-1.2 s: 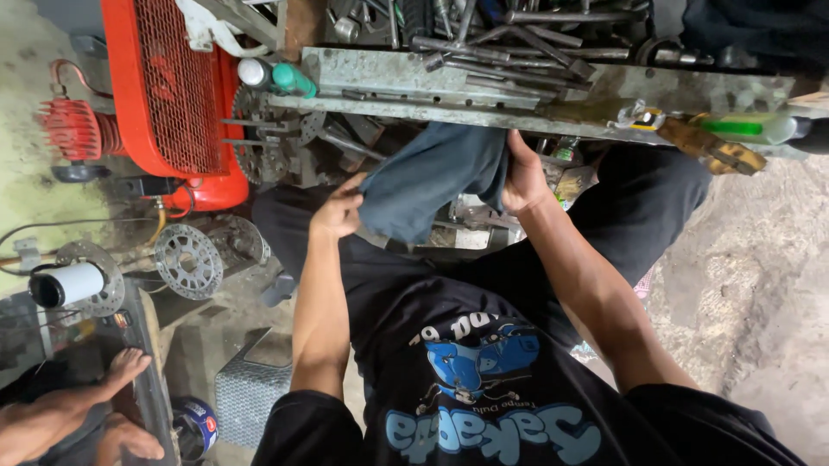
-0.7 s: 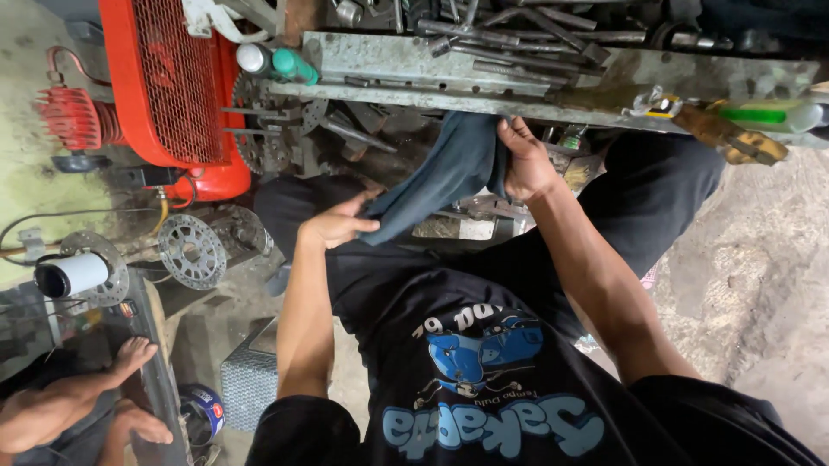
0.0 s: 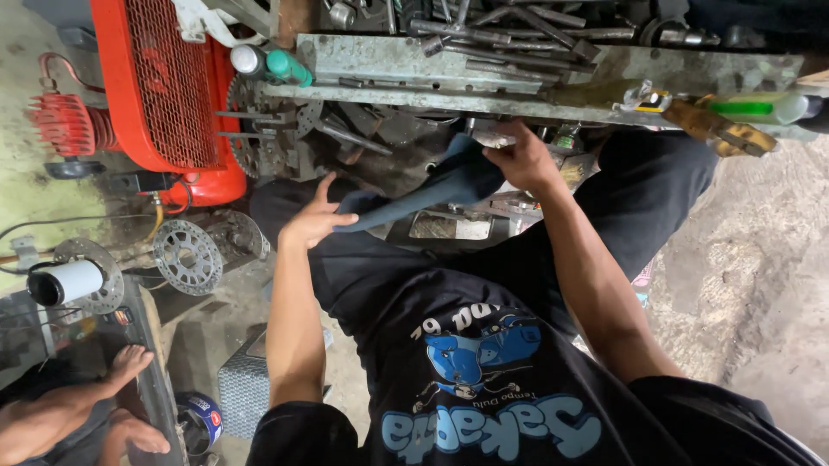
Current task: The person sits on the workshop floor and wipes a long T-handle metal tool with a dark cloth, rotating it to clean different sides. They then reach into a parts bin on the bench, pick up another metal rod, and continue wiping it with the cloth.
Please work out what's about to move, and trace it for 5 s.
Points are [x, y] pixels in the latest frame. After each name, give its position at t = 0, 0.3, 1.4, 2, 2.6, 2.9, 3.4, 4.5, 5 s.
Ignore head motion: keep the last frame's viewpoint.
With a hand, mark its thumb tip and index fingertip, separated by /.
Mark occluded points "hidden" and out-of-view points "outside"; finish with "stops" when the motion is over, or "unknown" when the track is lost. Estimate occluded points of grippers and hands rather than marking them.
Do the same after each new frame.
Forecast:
dark blue-grey cloth: [438, 189] [418, 175] [418, 161] [434, 159] [456, 170] [453, 163] [463, 152] [460, 184] [460, 179]
left hand: [353, 217]/[336, 170] [347, 200]/[327, 162] [338, 189]/[335, 171] [336, 152]/[336, 147] [447, 164]/[450, 159] [451, 173]/[445, 161] [464, 206]/[461, 176] outside outside
right hand: [484, 152]/[494, 130] [495, 143]/[500, 118] [503, 159]/[508, 140] [526, 138]/[529, 137] [457, 182]/[461, 160] [480, 166]/[469, 153] [462, 179]/[469, 170] [465, 161]/[460, 166] [455, 166]/[447, 173]

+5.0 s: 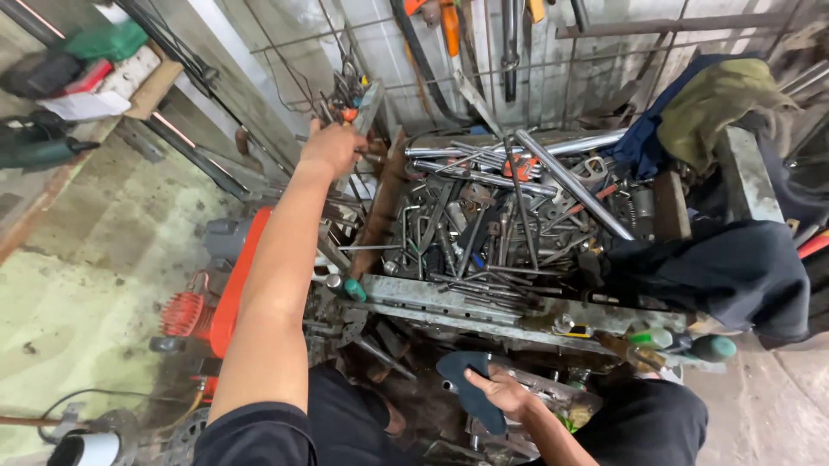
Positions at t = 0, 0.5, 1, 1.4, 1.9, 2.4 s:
long metal T-handle tool: hidden [351, 167] [330, 157] [306, 152] [237, 89] [209, 103]
left hand: [356, 160]/[362, 150] [350, 167]/[355, 157] [321, 167]/[327, 154] [299, 146]/[299, 137] [174, 31]/[167, 15] outside

